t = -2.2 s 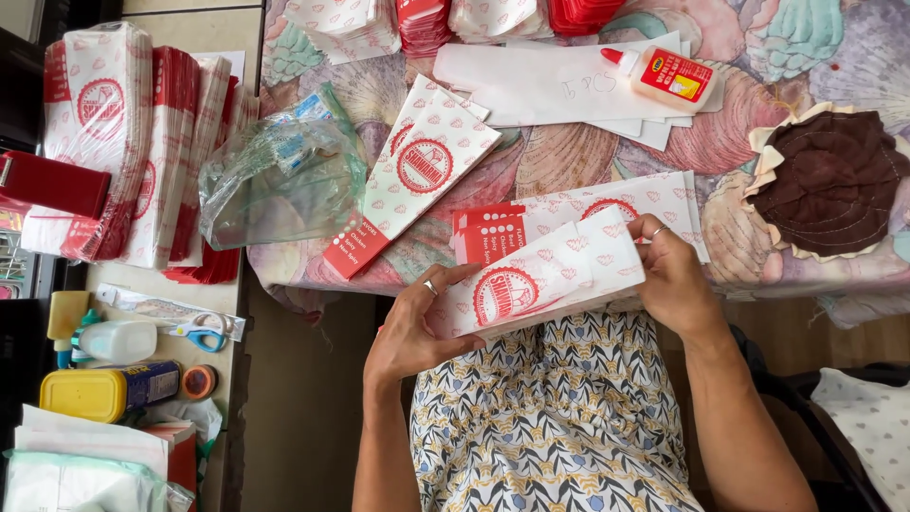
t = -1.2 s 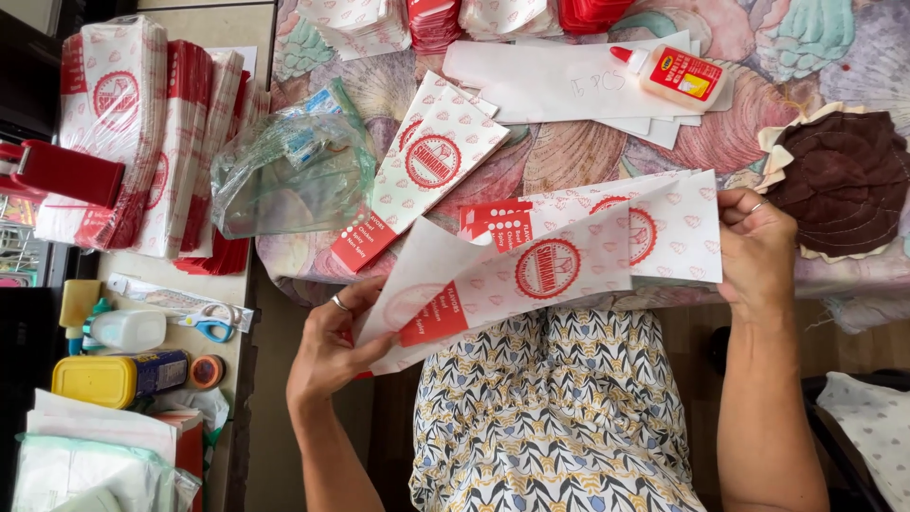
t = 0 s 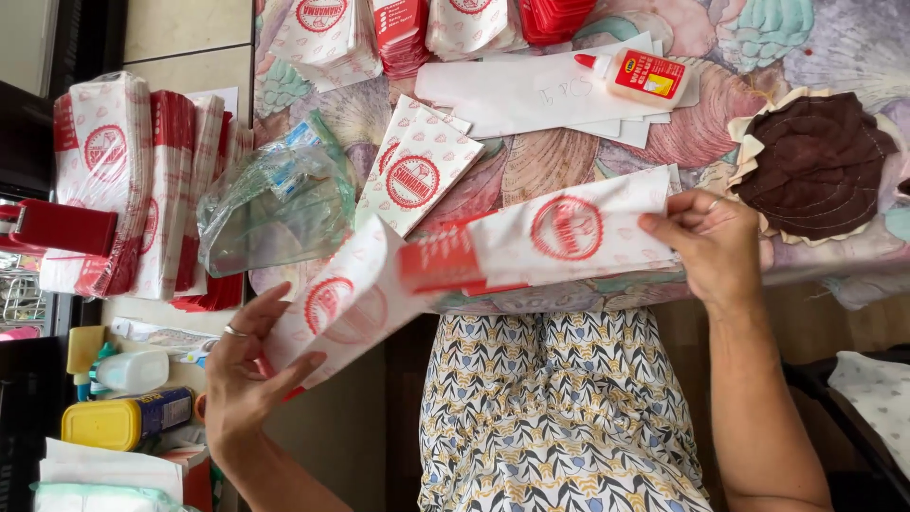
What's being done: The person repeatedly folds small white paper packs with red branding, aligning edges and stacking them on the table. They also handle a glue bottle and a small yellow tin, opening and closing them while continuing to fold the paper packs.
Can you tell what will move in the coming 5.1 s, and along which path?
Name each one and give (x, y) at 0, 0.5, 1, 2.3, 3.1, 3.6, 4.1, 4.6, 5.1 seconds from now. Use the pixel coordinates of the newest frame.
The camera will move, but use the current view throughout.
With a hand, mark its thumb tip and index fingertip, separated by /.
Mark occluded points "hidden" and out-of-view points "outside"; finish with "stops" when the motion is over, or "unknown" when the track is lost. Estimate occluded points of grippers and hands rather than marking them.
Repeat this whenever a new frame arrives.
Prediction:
red and white paper sleeve pack: (334, 306) (473, 232) (584, 231) (563, 222) (563, 222) (563, 222) hidden hidden hidden
red and white paper sleeve pack: (414, 178) (414, 178) (414, 178) (414, 178) (407, 176) (374, 123) (542, 237) (523, 266) (341, 293)
left hand: (318, 356)/(285, 291) (440, 322)/(421, 212) (582, 296)/(572, 182) (548, 238)/(524, 175) (416, 223)/(361, 195) (349, 195)/(342, 184) (448, 309)/(440, 277) (475, 334)/(459, 236) (332, 352)/(289, 285)
right hand: (642, 223)/(658, 205) (678, 201)/(697, 186) (695, 203)/(705, 183) (596, 242)/(606, 173) (627, 233)/(626, 166) (650, 168)/(646, 172) (606, 180)/(614, 152) (599, 215)/(603, 192) (655, 198)/(658, 182)

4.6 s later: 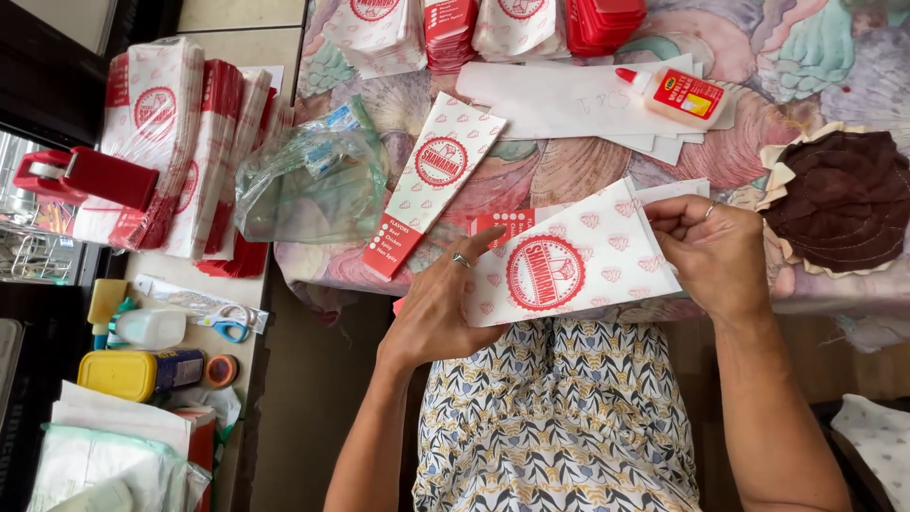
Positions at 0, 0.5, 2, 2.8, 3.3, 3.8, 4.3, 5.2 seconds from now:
red and white paper sleeve pack: (555, 267) (372, 275) (507, 284) (481, 286) (438, 294) (553, 258) (608, 225) (577, 270)
left hand: (503, 328)/(499, 230) (359, 331)/(324, 261) (468, 331)/(454, 252) (433, 338)/(422, 272) (393, 358)/(368, 289) (511, 315)/(509, 221) (603, 296)/(595, 178) (523, 315)/(526, 239)
right hand: (637, 226)/(642, 203) (688, 217)/(693, 201) (624, 264)/(630, 241) (680, 229)/(691, 217) (718, 212)/(722, 205) (756, 255)/(765, 242) outside (651, 252)/(650, 238)

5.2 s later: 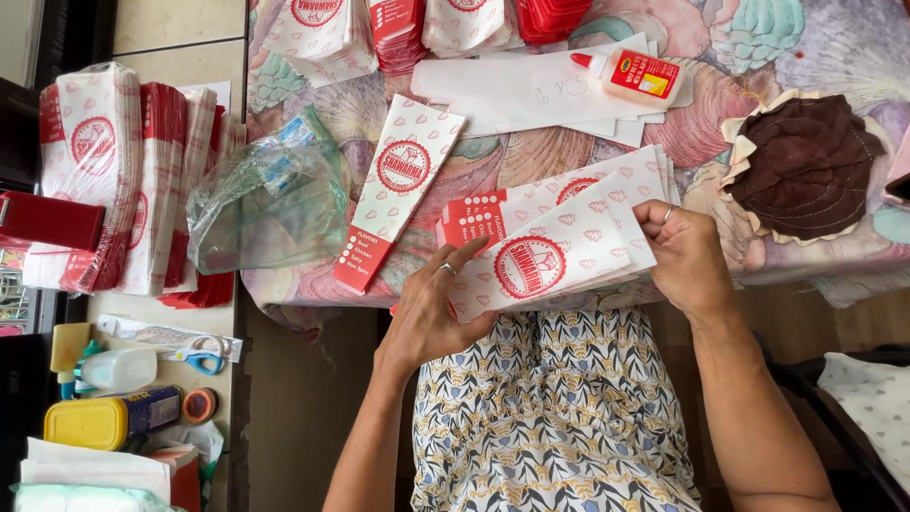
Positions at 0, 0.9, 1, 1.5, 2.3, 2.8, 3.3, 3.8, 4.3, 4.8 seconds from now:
red and white paper sleeve pack: (540, 263) (497, 280) (514, 275) (403, 287) (507, 282) (472, 295) (389, 285) (581, 215) (573, 218) (573, 218)
left hand: (489, 315)/(484, 238) (454, 331)/(443, 260) (473, 332)/(463, 255) (384, 341)/(359, 275) (471, 337)/(459, 260) (442, 339)/(421, 270) (361, 348)/(332, 279) (507, 263)/(489, 183) (515, 257)/(522, 176) (455, 222)/(421, 169)
right hand: (612, 238)/(609, 223) (593, 255)/(601, 226) (588, 255)/(596, 235) (667, 191)/(668, 186) (583, 262)/(593, 230) (639, 207)/(642, 195) (685, 182)/(687, 177) (669, 207)/(669, 192) (608, 274)/(574, 168) (566, 252)/(552, 183)

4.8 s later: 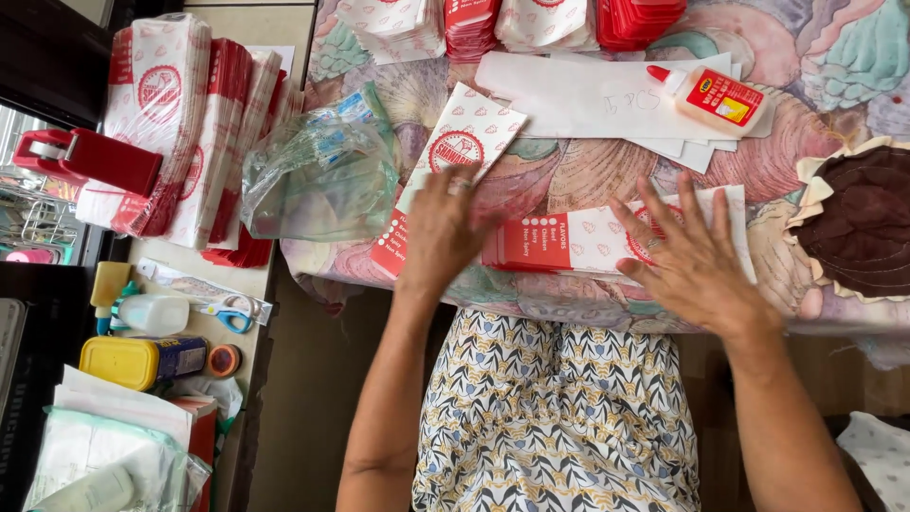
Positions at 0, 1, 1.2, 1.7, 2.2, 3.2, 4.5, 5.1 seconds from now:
red and white paper sleeve pack: (452, 156) (569, 255) (584, 266) (384, 273) (561, 299) (549, 307) (545, 321) (554, 307)
left hand: (505, 224)/(481, 166) (505, 309)/(504, 212) (511, 324)/(515, 226) (349, 335)/(317, 256) (497, 338)/(497, 253) (485, 360)/(478, 265) (489, 371)/(484, 273) (495, 346)/(486, 271)
right hand: (618, 274)/(615, 201) (645, 219)/(656, 200) (670, 226)/(678, 208) (753, 227)/(760, 216) (653, 283)/(666, 258) (657, 278)/(659, 261) (631, 291)/(642, 268) (635, 289)/(639, 265)

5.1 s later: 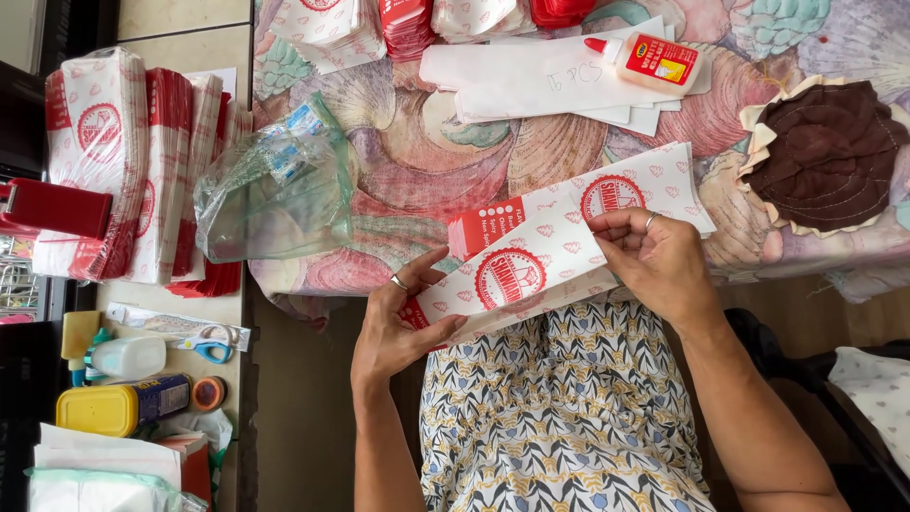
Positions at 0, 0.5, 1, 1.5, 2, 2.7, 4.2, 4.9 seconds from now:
red and white paper sleeve pack: (509, 277) (520, 281) (476, 289) (371, 299) (496, 287) (506, 285) (469, 287) (361, 296)
left hand: (460, 326)/(441, 254) (471, 338)/(448, 256) (426, 341)/(399, 269) (343, 358)/(299, 294) (443, 339)/(414, 259) (456, 345)/(432, 263) (412, 340)/(386, 268) (326, 356)/(286, 300)
right hand: (590, 250)/(591, 226) (602, 234)/(596, 210) (591, 247)/(587, 222) (684, 191)/(686, 177) (582, 253)/(589, 223) (631, 218)/(632, 212) (690, 175)/(687, 166) (707, 170)/(713, 160)

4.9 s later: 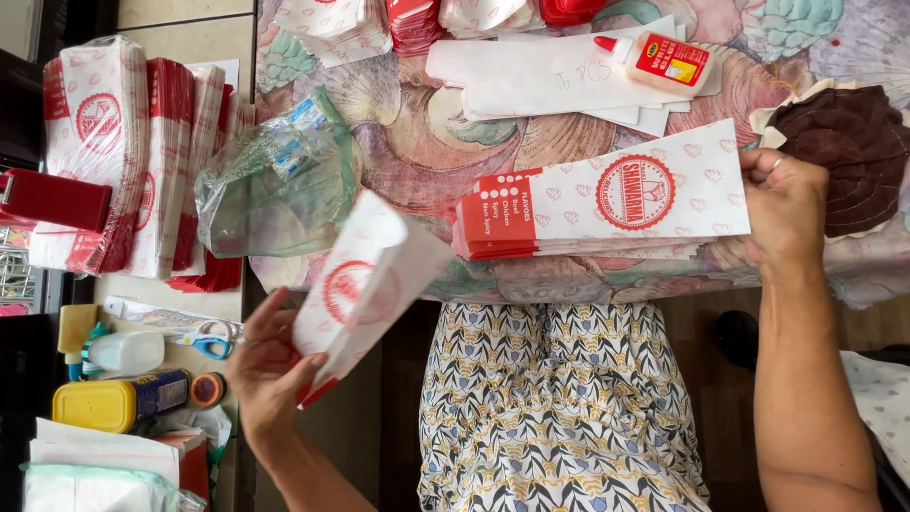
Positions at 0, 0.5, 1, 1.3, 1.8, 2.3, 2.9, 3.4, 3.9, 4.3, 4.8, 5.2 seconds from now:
red and white paper sleeve pack: (363, 292) (532, 254) (611, 199) (589, 206) (589, 206) (589, 206) (589, 206) (589, 206) (589, 206) hidden hidden hidden
stack of red and white paper sleeves: (590, 228) (590, 228) (590, 228) (590, 228) (590, 228) (590, 228) (590, 228) (590, 228) (590, 228) (590, 228) (590, 228) (610, 242)
plain white paper sheet: (547, 75) (547, 75) (547, 75) (547, 75) (547, 75) (547, 75) (547, 75) (574, 68) (649, 49) (616, 179) (566, 222) (587, 239)
left hand: (325, 352)/(286, 294) (467, 303)/(453, 227) (526, 217)/(528, 155) (553, 275)/(569, 143) (546, 269)/(563, 167) (576, 227)/(562, 172) (496, 137)/(521, 100) (526, 41)/(548, 28) (596, 6)/outside (514, 204)/(536, 184) (603, 290)/(606, 301) (600, 278)/(585, 285)
right hand: (714, 171)/(720, 161) (624, 222)/(624, 208) (742, 169)/(741, 148) (624, 288)/(599, 144) (608, 270)/(580, 157) (592, 231)/(587, 164) (610, 235)/(631, 150) (616, 238)/(634, 151) (774, 141)/(710, 110) (699, 201)/(739, 142) (600, 231)/(597, 187) (599, 241)/(602, 211)

